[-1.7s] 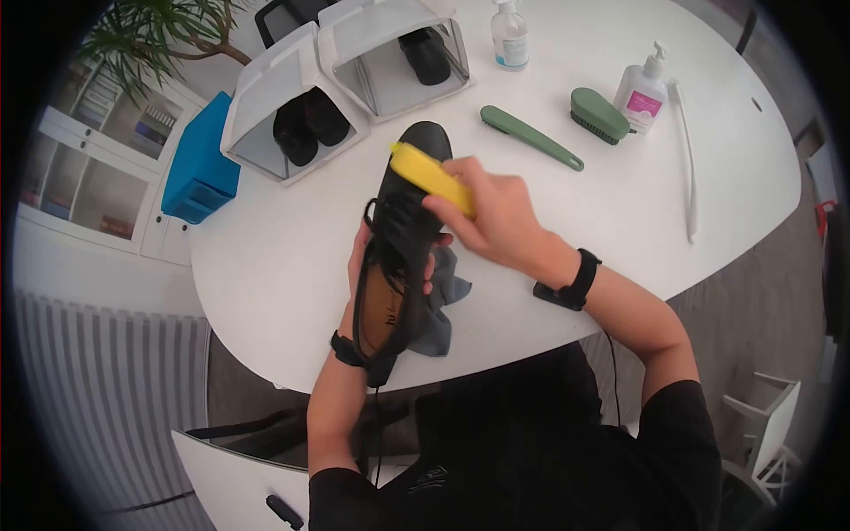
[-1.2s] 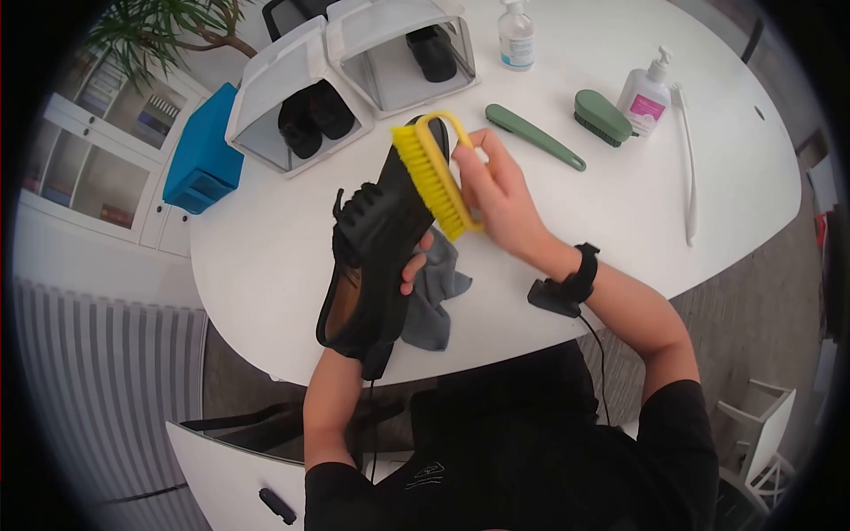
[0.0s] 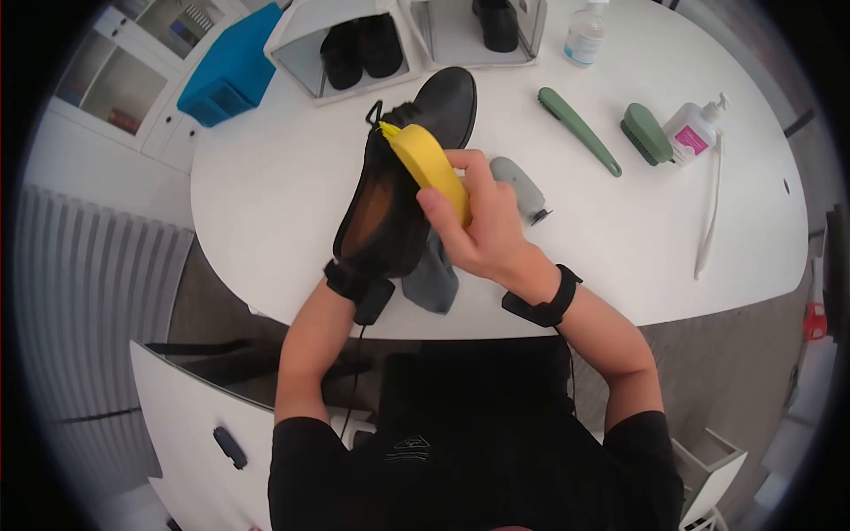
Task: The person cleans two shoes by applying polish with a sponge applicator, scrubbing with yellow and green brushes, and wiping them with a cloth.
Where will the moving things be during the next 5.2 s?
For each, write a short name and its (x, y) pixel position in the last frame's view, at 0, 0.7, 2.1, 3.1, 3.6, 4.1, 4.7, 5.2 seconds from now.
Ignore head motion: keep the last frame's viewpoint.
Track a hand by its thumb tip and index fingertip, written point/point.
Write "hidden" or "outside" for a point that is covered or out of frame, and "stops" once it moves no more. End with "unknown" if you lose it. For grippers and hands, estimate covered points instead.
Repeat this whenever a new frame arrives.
matte black lace-up shoe: (398, 179) (393, 165) (430, 174) (428, 166) (465, 202) (477, 222) (490, 218) (478, 218)
yellow scrub brush: (429, 171) (359, 275) (445, 83) (531, 109) stops
gray shoe polish applicator bottle: (519, 189) (519, 189) (519, 189) (514, 186) (576, 124) (523, 167) (593, 110) (558, 142)
left hand: (425, 193)/(428, 174) (378, 138)/(416, 144) (366, 137)/(432, 142) (368, 140)/(428, 152) (448, 189)/(454, 184) (480, 227)/(470, 183) (480, 247)/(476, 195) (463, 225)/(470, 205)
right hand: (416, 199)/(436, 165) (363, 317)/(359, 305) (438, 64)/(443, 49) (514, 180)/(529, 156) (560, 133)/(553, 114) (503, 190)/(505, 150) (569, 130)/(575, 114) (539, 162)/(548, 133)

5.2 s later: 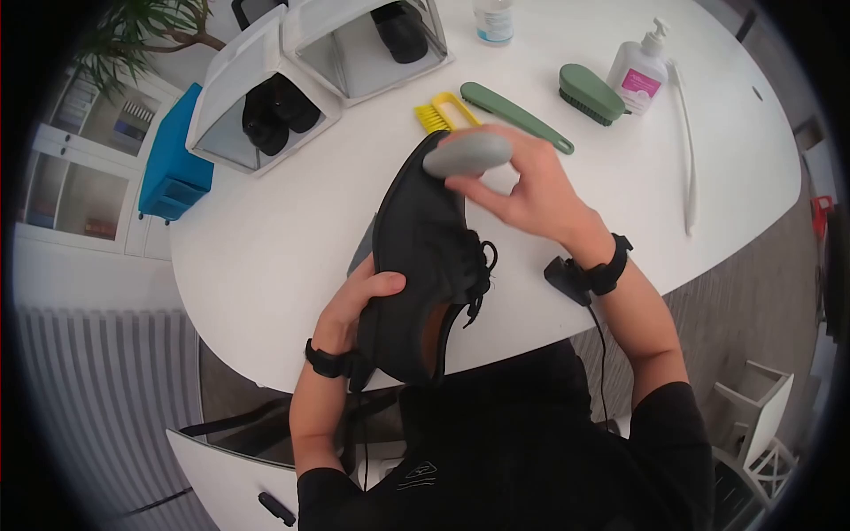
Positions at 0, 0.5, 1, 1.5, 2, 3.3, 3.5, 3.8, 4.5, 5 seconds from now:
matte black lace-up shoe: (421, 256) (418, 251) (421, 251) (412, 249) (410, 246) (407, 249) (411, 247) (397, 239) (391, 237) (388, 238)
gray shoe polish applicator bottle: (467, 155) (466, 171) (504, 97) (436, 180) (517, 85) (491, 119) (510, 94) (477, 155) (508, 117) (505, 94)
left hand: (400, 275)/(415, 241) (392, 272)/(417, 237) (391, 272)/(417, 244) (378, 255)/(411, 234) (370, 246)/(419, 234) (360, 231)/(423, 226) (367, 238)/(433, 230) (346, 229)/(419, 215) (340, 228)/(411, 218) (354, 234)/(414, 214)
right hand: (454, 185)/(456, 148) (458, 202)/(449, 164) (484, 123)/(489, 102) (441, 216)/(432, 176) (489, 116)/(495, 101) (453, 173)/(461, 135) (485, 123)/(495, 103) (449, 193)/(451, 156) (465, 155)/(470, 122) (474, 116)/(487, 101)

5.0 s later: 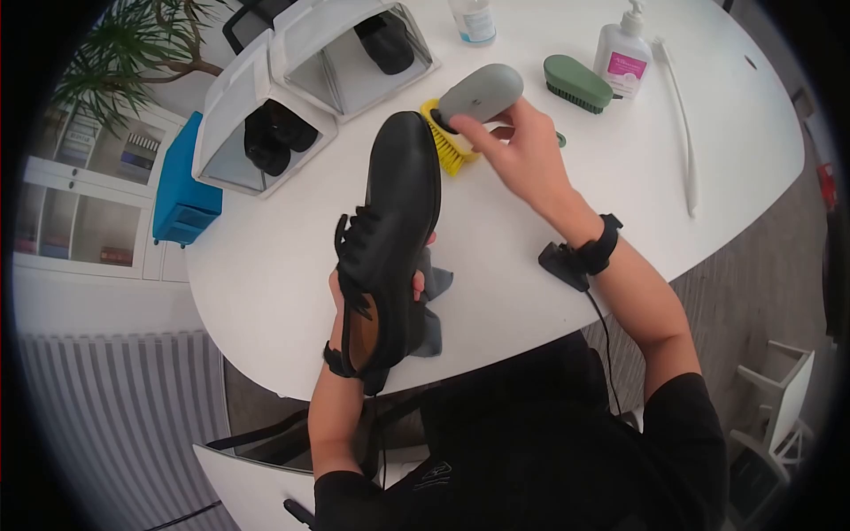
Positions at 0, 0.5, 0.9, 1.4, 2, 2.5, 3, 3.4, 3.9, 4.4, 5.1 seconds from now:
matte black lace-up shoe: (389, 246) (377, 246) (372, 246) (384, 233) (365, 232) (361, 238) (342, 241) (330, 242) (328, 238) (350, 229) (364, 223)
gray shoe polish applicator bottle: (478, 97) (448, 152) (434, 164) (427, 166) (410, 261) (427, 182) (391, 256) (383, 295) (383, 294) (386, 205) (378, 217)
left hand: (356, 245)/(412, 221) (345, 234)/(403, 215) (332, 235)/(391, 216) (348, 236)/(406, 222) (325, 230)/(382, 198) (322, 233)/(385, 206) (348, 235)/(359, 201) (296, 236)/(336, 199) (298, 244)/(326, 206) (307, 233)/(358, 200) (352, 247)/(367, 214)
right hand: (456, 121)/(469, 104) (423, 192)/(426, 154) (422, 187)/(429, 141) (416, 190)/(418, 166) (410, 277)/(386, 246) (418, 206)/(423, 169) (405, 275)/(400, 230) (398, 308)/(386, 273) (399, 308)/(385, 274) (414, 213)/(423, 160) (407, 224)/(417, 173)

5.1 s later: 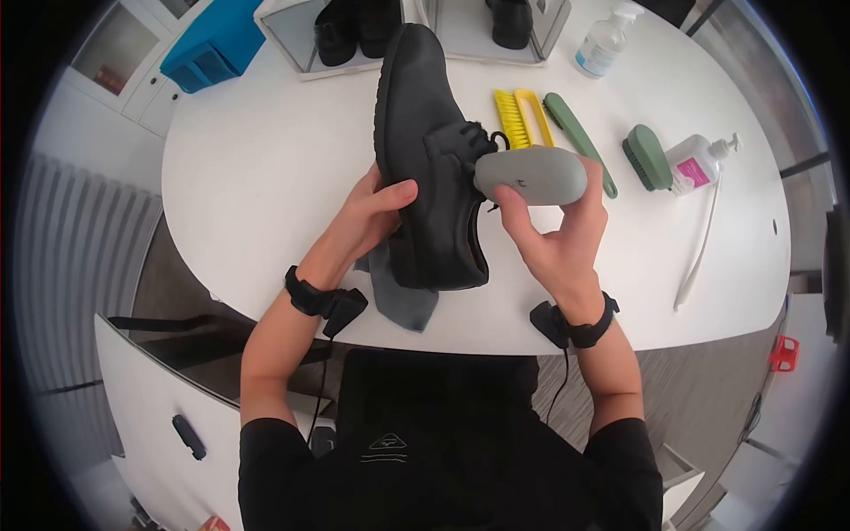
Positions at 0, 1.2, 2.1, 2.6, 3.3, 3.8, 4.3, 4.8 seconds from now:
matte black lace-up shoe: (428, 162) (439, 187) (425, 169) (447, 187) (406, 162) (405, 159) (466, 60) (460, 18)
gray shoe polish applicator bottle: (529, 177) (478, 168) (481, 308) (518, 123) (500, 221) stops
left hand: (418, 179)/(422, 154) (398, 157)/(425, 152) (361, 124)/(415, 140) (401, 146)/(444, 162) (344, 123)/(408, 129) (336, 132)/(407, 132) (399, 152)/(425, 156) (444, 232)/(441, 259)
right hand: (497, 192)/(541, 154) (452, 196)/(471, 142) (497, 309)/(452, 302) (494, 144)/(512, 102) (508, 219)/(526, 164) (409, 279)/(439, 251) (475, 141)/(517, 119) (454, 24)/outside

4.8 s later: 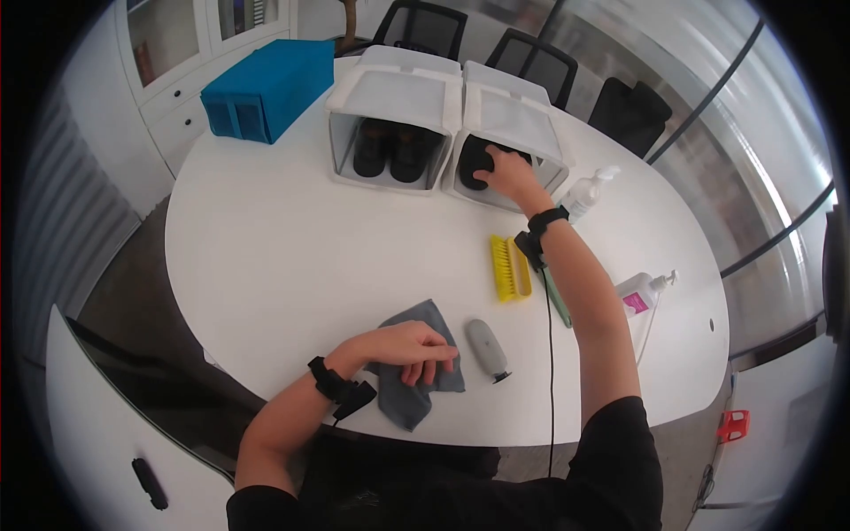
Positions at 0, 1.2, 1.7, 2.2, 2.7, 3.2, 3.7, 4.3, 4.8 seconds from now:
glossy black lace-up shoe: (412, 153) (409, 177) (408, 270) (418, 268) (382, 248) (422, 284) (455, 338) (449, 323) (454, 332)
gray cloth: (416, 368) (416, 368) (416, 368) (416, 368) (416, 368) (496, 343) (545, 313) (510, 339) (573, 296)
left hand: (454, 352)/(444, 371) (366, 240)/(391, 247) (383, 249)/(435, 261) (426, 286)/(426, 274) (377, 240)/(396, 244) (424, 317)/(420, 293) (462, 369)/(454, 308) (438, 305)/(444, 307) (452, 339)/(443, 317)
right hand: (475, 171)/(487, 144) (398, 213)/(416, 181) (418, 369)/(444, 345) (432, 364)/(463, 328) (461, 346)/(474, 317) (476, 332)/(471, 314) (504, 294)/(509, 283) (467, 350)/(477, 316) (549, 263)/(551, 241)

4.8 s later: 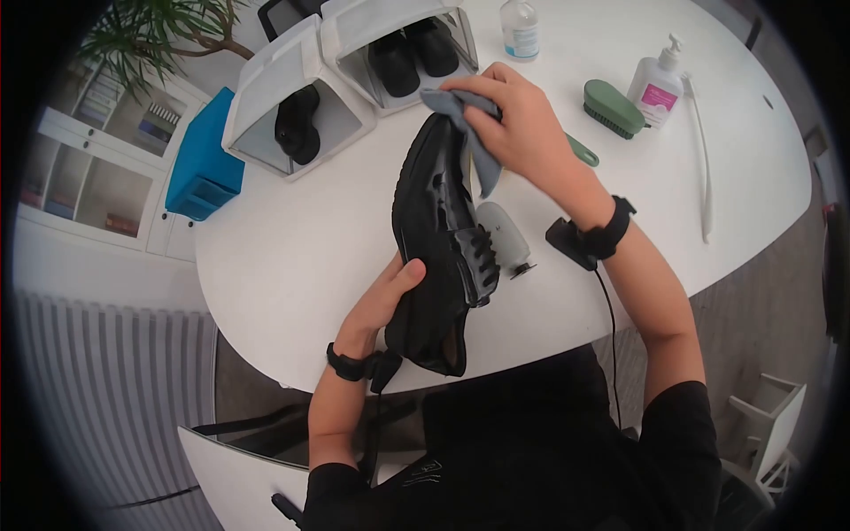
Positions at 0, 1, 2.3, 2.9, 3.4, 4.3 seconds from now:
glossy black lace-up shoe: (438, 246) (421, 259) (417, 252) (398, 249) (368, 234) (386, 242)
gray cloth: (469, 130) (439, 151) (496, 153) (437, 224) (420, 291) (346, 224)
left hand: (419, 259)/(429, 235) (387, 228)/(456, 234) (394, 233)/(458, 246) (401, 231)/(430, 226) (335, 226)/(381, 205) (313, 231)/(369, 192)
right hand: (469, 110)/(450, 87) (481, 202)/(430, 177) (487, 153)/(478, 127) (444, 240)/(427, 203) (429, 307)/(417, 274) (350, 219)/(338, 199)

